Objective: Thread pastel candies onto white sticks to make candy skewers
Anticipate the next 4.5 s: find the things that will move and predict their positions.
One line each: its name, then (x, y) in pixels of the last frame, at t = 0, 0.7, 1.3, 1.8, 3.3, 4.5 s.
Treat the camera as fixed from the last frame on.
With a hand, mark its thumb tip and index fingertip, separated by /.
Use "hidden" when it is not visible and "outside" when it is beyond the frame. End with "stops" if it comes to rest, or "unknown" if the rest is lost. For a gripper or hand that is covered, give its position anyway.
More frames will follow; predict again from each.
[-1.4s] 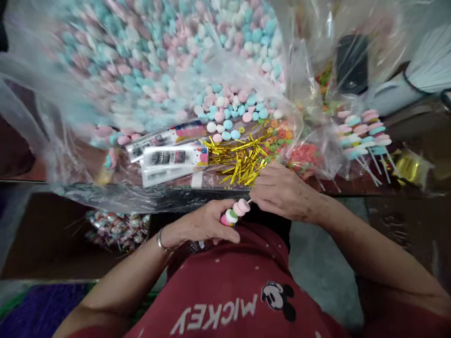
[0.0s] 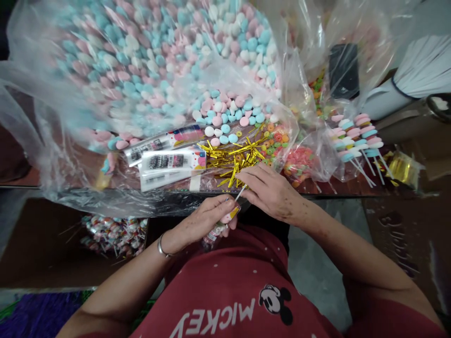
pastel candy skewer with pink end: (221, 226) (218, 217) (220, 211) (218, 215) hidden (201, 204)
clear printed candy wrapper: (217, 231) (217, 222) (219, 214) (217, 217) (227, 212) (200, 206)
left hand: (237, 201)/(234, 220) (228, 182)/(227, 201) (227, 177)/(220, 198) (230, 194)/(223, 206) (235, 217)/(228, 224) (213, 184)/(210, 196)
right hand: (242, 192)/(236, 185) (231, 199)/(222, 179) (220, 202)/(226, 176) (227, 199)/(228, 188) (234, 212)/(241, 218) (265, 144)/(260, 152)

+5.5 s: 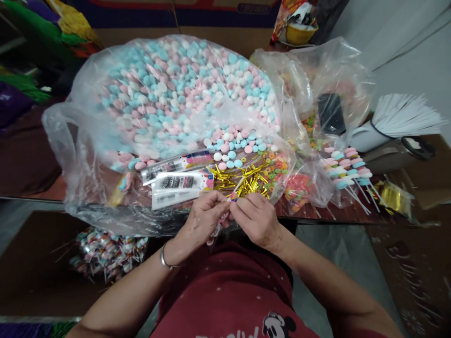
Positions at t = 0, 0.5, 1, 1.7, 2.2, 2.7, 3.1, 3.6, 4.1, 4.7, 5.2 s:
pastel candy skewer with pink end: (218, 224) (214, 238) (214, 220) (213, 193) (142, 192) hidden hidden hidden hidden hidden hidden
clear printed candy wrapper: (218, 226) (212, 239) (212, 222) (212, 195) (142, 192) hidden hidden hidden hidden hidden hidden
gold twist tie: (230, 200) hidden hidden (213, 203) hidden hidden hidden hidden hidden hidden hidden
clear printed candy wrapper: (183, 182) (183, 182) (183, 182) (183, 182) (183, 182) (183, 182) (193, 181) (196, 181) (228, 216) (228, 231) (236, 225)
left hand: (231, 202)/(227, 209) (238, 232)/(239, 234) (231, 214)/(236, 218) (178, 212)/(208, 244) (162, 205)/(145, 201) (93, 199)/(84, 197) (199, 180)/(192, 184) (201, 182)/(198, 193) (228, 214)/(226, 218) (232, 221)/(222, 234) (235, 221)/(230, 230)
right hand: (234, 210)/(230, 211) (237, 230)/(235, 228) (240, 209)/(239, 215) (219, 201)/(216, 212) (179, 245)/(180, 256) (194, 252)/(196, 257) (203, 250)/(206, 256) (219, 213)/(222, 199) (237, 209)/(231, 213) (239, 216)/(238, 223) (245, 218)/(242, 222)

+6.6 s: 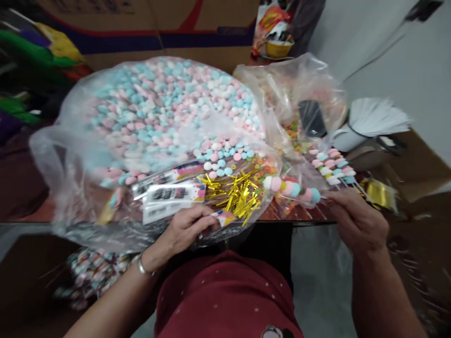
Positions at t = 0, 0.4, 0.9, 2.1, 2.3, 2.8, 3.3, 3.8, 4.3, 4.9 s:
clear printed candy wrapper: (215, 223) (204, 229) (201, 233) (203, 236) (203, 235) (202, 236) (205, 235) (207, 239) (203, 243) (209, 229)
pastel candy skewer with blue end: (291, 190) (252, 207) (249, 214) (248, 213) (247, 212) (247, 211) (248, 212) (252, 213) (250, 215) (247, 213)
left hand: (215, 218)/(213, 229) (209, 221)/(206, 232) (210, 220)/(204, 232) (213, 228)/(204, 235) (213, 226)/(204, 232) (215, 228)/(206, 234) (215, 229)/(208, 232) (215, 234)/(209, 235) (214, 229)/(206, 233) (221, 217)/(212, 226)
right hand: (324, 201)/(317, 197) (289, 208)/(280, 205) (287, 214)/(275, 211) (282, 207)/(273, 209) (283, 208)/(273, 208) (283, 212)/(276, 212) (286, 214)/(277, 212) (295, 219)/(286, 217) (293, 224)/(285, 224) (286, 215)/(277, 215)

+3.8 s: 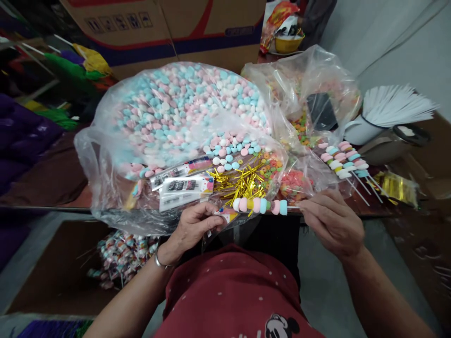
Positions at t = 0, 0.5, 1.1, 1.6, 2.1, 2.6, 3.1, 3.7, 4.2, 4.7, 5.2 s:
clear printed candy wrapper: (217, 223) (214, 227) (219, 216) (213, 216) (214, 220) (213, 209) (228, 209) (225, 210) (217, 213) (211, 212) (213, 218)
pastel candy skewer with blue end: (260, 206) (256, 207) (254, 202) (249, 200) (247, 207) (252, 192) (215, 178) (217, 185) (249, 193) (250, 199) (245, 204)
left hand: (224, 219)/(219, 221) (223, 214)/(217, 220) (230, 205)/(221, 214) (224, 202)/(217, 213) (224, 211)/(216, 220) (223, 203)/(214, 210) (240, 200)/(235, 204) (232, 201)/(233, 213) (224, 207)/(222, 218) (217, 207)/(216, 218) (227, 216)/(221, 222)
right hand: (302, 208)/(291, 204) (299, 212)/(291, 210) (293, 204)/(284, 204) (283, 199)/(277, 201) (280, 195)/(277, 204) (289, 189)/(284, 194) (239, 196)/(238, 199) (250, 190)/(248, 193) (284, 190)/(277, 195) (286, 194)/(277, 197) (278, 194)/(275, 201)

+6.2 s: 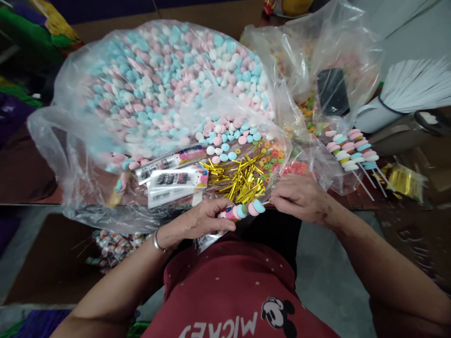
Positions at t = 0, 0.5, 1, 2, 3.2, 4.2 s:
clear printed candy wrapper: (214, 230) (220, 232) (223, 232) (215, 233) (219, 237) (216, 245)
pastel candy skewer with blue end: (238, 212) (237, 218) (236, 221) (231, 223) (229, 230) (222, 238)
left hand: (237, 228)/(234, 221) (245, 234)/(240, 224) (247, 239)/(240, 218) (239, 238)/(229, 228) (243, 246)/(238, 227) (252, 251)/(248, 228)
right hand: (270, 197)/(276, 208) (265, 196)/(273, 205) (263, 197)/(271, 206) (258, 209)/(266, 214) (252, 216)/(264, 221) (238, 221)/(246, 223)

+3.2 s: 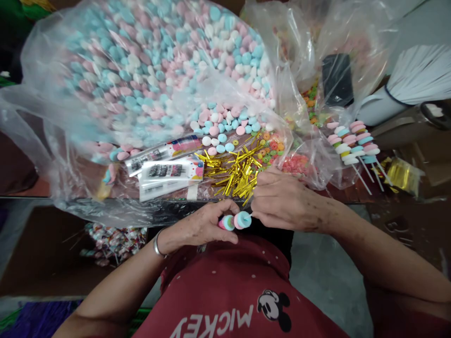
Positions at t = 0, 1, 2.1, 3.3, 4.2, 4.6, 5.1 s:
clear printed candy wrapper: (215, 231) (212, 238) (212, 228) (208, 228) (205, 236) (225, 208) (193, 209)
pastel candy skewer with blue end: (225, 223) (219, 232) (213, 227) (208, 226) (206, 235) (201, 222) (194, 207)
left hand: (240, 240)/(235, 220) (249, 244)/(245, 222) (231, 196)/(227, 208) (229, 203)/(226, 207) (232, 221)/(220, 237) (222, 218)/(227, 224) (201, 188)/(200, 198)
right hand: (250, 210)/(262, 214) (235, 215)/(244, 217) (232, 192)/(225, 170) (224, 202)/(220, 195) (229, 219)/(225, 219) (229, 211)/(238, 221) (237, 154)/(234, 158)

